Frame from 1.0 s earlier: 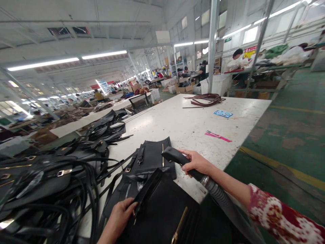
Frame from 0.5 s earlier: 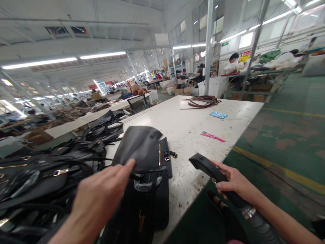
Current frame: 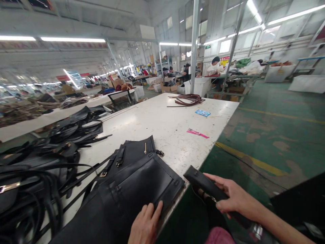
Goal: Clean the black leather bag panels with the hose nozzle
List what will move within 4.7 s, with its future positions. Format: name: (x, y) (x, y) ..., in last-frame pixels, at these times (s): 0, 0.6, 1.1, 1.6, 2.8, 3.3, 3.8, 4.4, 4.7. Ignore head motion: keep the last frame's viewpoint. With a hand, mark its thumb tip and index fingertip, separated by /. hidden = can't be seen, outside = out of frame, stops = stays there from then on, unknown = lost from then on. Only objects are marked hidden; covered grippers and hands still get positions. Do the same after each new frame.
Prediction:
black hose nozzle: (207, 186) (183, 173) (179, 167) (161, 160) (133, 179) (101, 189) outside outside outside
black leather bag panel: (124, 203) (126, 203) (125, 211) (119, 209) (112, 225) (116, 228) (121, 231) (121, 235) (120, 240)
left hand: (150, 220)/(162, 203) (157, 220)/(165, 205) outside/(186, 230) (169, 205)/(162, 185) (174, 212)/(166, 189) unknown
right hand: (219, 205)/(203, 174) (187, 185)/(174, 166) (180, 180)/(174, 158) (162, 168)/(156, 154) (133, 189)/(125, 170) (97, 202)/(95, 181) outside/(147, 241) outside/(150, 243) outside

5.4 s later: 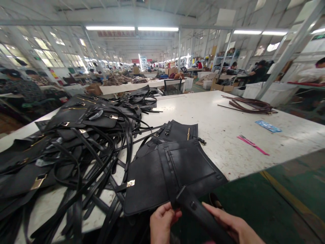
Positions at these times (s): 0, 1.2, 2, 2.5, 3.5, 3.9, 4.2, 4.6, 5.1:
black hose nozzle: hidden (194, 188) hidden hidden (229, 175) (218, 159) (221, 165) (216, 163) (195, 189)
black leather bag panel: (170, 174) (169, 176) (134, 121) (114, 90) stops
black leather bag panel: hidden hidden (170, 162) (169, 160) (151, 165) (151, 166) (151, 166) (151, 169) (156, 169)
left hand: (175, 206)/(175, 204) (169, 191)/(173, 192) unknown

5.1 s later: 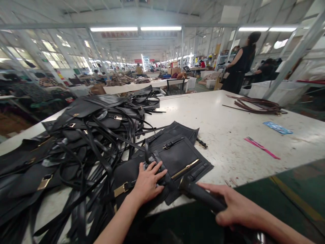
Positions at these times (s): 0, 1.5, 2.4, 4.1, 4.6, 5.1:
black hose nozzle: (202, 195) (158, 162) (187, 147) (242, 140) (261, 170) (240, 180)
black leather bag panel: (160, 171) (159, 183) hidden (152, 125) (160, 163) (160, 163)
left hand: (161, 187)/(168, 171) (166, 201)/(159, 182) unknown
right hand: (219, 218)/(198, 182) (159, 171)/(153, 152) (186, 155)/(183, 138) (243, 146)/(238, 132) (269, 186)/(260, 162) (253, 195)/(228, 169)

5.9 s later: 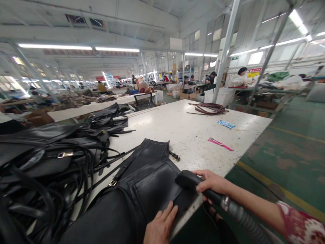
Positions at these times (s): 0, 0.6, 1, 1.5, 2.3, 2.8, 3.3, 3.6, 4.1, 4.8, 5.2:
black hose nozzle: (193, 182) (168, 153) (171, 155) (155, 165) (118, 189) (131, 187) (127, 185) (143, 203) (154, 225) (156, 231) (184, 236)
black leather bag panel: (135, 203) (137, 203) hidden hidden (126, 224) (133, 222) (132, 225) (134, 226) (137, 221) (140, 212) (136, 210)
right hand: (199, 190)/(187, 173) (165, 152)/(164, 154) (170, 156)/(169, 156) unknown

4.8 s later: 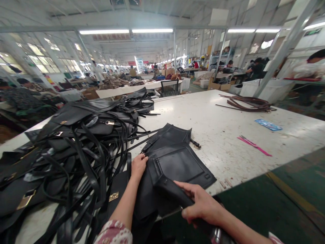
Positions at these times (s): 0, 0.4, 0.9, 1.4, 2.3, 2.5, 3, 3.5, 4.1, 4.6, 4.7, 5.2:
black hose nozzle: (176, 192) (200, 205) (192, 214) (195, 203) (204, 207) (193, 209) (178, 193) (194, 208) (186, 200) (194, 195) (195, 196) (186, 198)
left hand: (147, 157)/(146, 162) (145, 158)/(144, 153) (160, 200)/(171, 199) (156, 200)/(167, 198) (166, 188)/(170, 190) (165, 189)/(171, 188) (166, 191)/(169, 190) (162, 197)/(165, 200) (162, 198)/(165, 203) (172, 214)/(170, 209) (169, 206)/(167, 202) (163, 191)/(162, 188)
right hand: (187, 219)/(173, 183) (217, 239)/(198, 194) outside/(191, 204) (213, 238)/(190, 192) outside/(201, 199) outside/(192, 198) (196, 225)/(180, 185) outside/(193, 198) (199, 228)/(184, 189) (203, 220)/(193, 184) (205, 223)/(195, 186) (198, 222)/(181, 184)

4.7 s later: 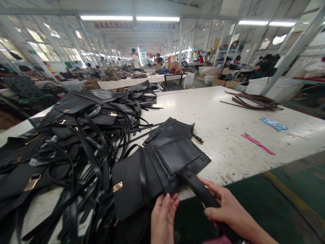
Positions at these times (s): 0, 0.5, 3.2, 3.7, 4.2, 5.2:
black hose nozzle: (197, 188) (190, 188) (242, 179) (224, 160) (225, 198) (181, 192)
black leather bag panel: (158, 171) (157, 170) hidden hidden (157, 176) (151, 173)
left hand: (171, 195)/(169, 192) (165, 181)/(164, 179) unknown
right hand: (207, 213)/(198, 178) (201, 211)/(184, 175) (255, 193)/(233, 169) (227, 170)/(220, 152) (247, 238)/(221, 186) (193, 216)/(175, 182)

